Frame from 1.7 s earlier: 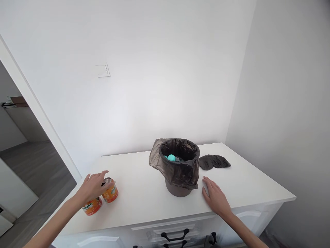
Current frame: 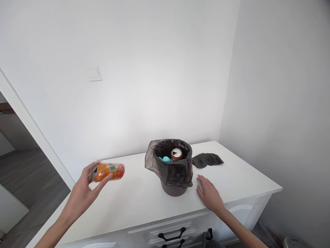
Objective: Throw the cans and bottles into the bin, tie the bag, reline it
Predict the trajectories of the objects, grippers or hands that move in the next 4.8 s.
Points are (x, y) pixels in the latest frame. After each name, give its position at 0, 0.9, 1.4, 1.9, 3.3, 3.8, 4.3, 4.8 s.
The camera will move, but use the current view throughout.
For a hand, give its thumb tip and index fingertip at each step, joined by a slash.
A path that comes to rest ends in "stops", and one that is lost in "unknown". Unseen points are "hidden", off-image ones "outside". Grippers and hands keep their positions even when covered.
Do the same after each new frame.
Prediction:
orange soda can: (107, 172) (169, 164) (169, 164) (169, 164) (169, 164) hidden hidden hidden
filled black trash bag: (171, 167) (172, 167) (172, 179) (171, 177) (173, 163) (176, 171) (174, 165) (170, 152)
purple plastic waste bin: (174, 176) (175, 175) (172, 187) stops
left hand: (109, 176)/(100, 164) (159, 152)/(157, 146) (147, 162)/(142, 163) (152, 150)/(147, 153) (129, 152)/(125, 147) (114, 183)/(115, 175) (152, 160)/(152, 153) (151, 134)/(150, 135)
right hand: (199, 186)/(196, 178) (199, 173)/(195, 171) (192, 160)/(193, 165) (193, 152)/(196, 152) (224, 158)/(218, 152) (241, 185)/(236, 178) (196, 164)/(192, 156) (188, 130)/(184, 134)

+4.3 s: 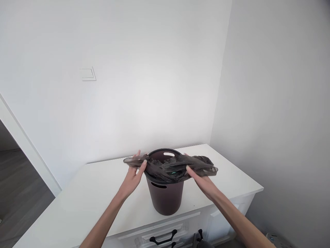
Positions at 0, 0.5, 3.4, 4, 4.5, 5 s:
filled black trash bag: (168, 169) (164, 155) (120, 226) (123, 235) (129, 229) (133, 228)
left hand: (146, 164)/(146, 157) (145, 137)/(145, 139) (120, 197)/(114, 196) (118, 191)/(119, 199) (120, 183)/(134, 194) (122, 173)/(129, 171)
right hand: (188, 167)/(184, 160) (182, 134)/(178, 138) unknown

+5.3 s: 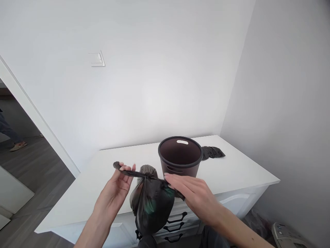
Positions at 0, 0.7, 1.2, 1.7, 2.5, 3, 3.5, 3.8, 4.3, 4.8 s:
filled black trash bag: (153, 203) (163, 229) (271, 167) (238, 159) (233, 159) stops
empty black trash bag: (212, 152) (212, 152) (212, 152) (212, 152) (212, 152) (212, 152) (205, 154) (207, 161) (240, 205) outside
left hand: (123, 167)/(122, 165) (161, 186)/(168, 198) (140, 177)/(140, 181) (141, 182)/(141, 185) (144, 182)/(143, 186) (145, 184)/(144, 188) (145, 183)/(143, 188) (145, 184)/(143, 187) (146, 185)/(146, 188) (200, 221)/(192, 204)
right hand: (180, 187)/(165, 178) (163, 224)/(160, 223) (280, 150)/(300, 169) (218, 156)/(222, 158) unknown

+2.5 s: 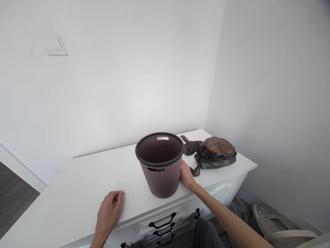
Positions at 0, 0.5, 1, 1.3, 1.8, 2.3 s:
empty black trash bag: (190, 148) (190, 148) (187, 151) (187, 160) (223, 227) hidden
left hand: (123, 193)/(123, 197) (124, 195)/(124, 199) (124, 194)/(124, 199) (124, 194)/(124, 199) (124, 197)/(125, 199) (183, 233)/(175, 212)

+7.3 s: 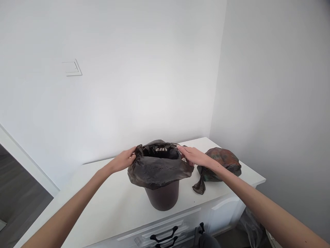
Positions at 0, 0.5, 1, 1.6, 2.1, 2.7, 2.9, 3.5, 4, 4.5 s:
empty black trash bag: (160, 165) (157, 168) (155, 180) (149, 183) (154, 168) (183, 139) (186, 138) (192, 138) stops
purple plastic waste bin: (162, 186) (162, 186) (162, 186) (162, 186) (163, 170) (187, 143) (191, 144) (194, 144) stops
left hand: (136, 156)/(143, 151) (124, 164)/(127, 158) (130, 195)/(131, 202) (119, 205)/(122, 208) (116, 204)/(119, 206) (116, 205)/(119, 206) (117, 205)/(119, 205) (119, 203)/(120, 203) stops
right hand: (178, 147)/(177, 156) (185, 162)/(184, 162) (184, 211)/(187, 212) (174, 186)/(169, 175) (160, 170)/(165, 168) (185, 138)/(188, 134) (190, 138)/(190, 134) (179, 183)/(178, 183) stops

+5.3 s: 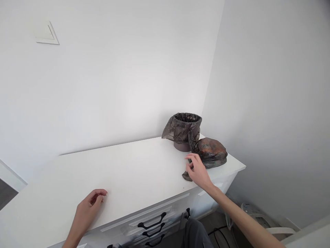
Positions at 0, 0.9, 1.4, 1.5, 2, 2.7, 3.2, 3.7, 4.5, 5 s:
filled black trash bag: (209, 154) (192, 159) (153, 170) (151, 171) (151, 169) (150, 168) (145, 170) (135, 180) (147, 181) (141, 174)
left hand: (102, 196)/(106, 196) (106, 196)/(110, 196) (148, 183)/(150, 181) (149, 184)/(151, 184) (142, 190)/(141, 188) (141, 183)/(140, 184) (126, 183)/(123, 186) (103, 181)/(103, 195) (134, 190)/(133, 189) (129, 191)/(135, 181)
right hand: (187, 165)/(185, 162) (182, 174)/(176, 172) (156, 190)/(152, 188) (155, 190)/(152, 187) (160, 188)/(157, 181) (170, 180)/(163, 177) (183, 168)/(182, 166) (153, 188)/(148, 185) (163, 184)/(163, 173) (159, 183)/(161, 169)

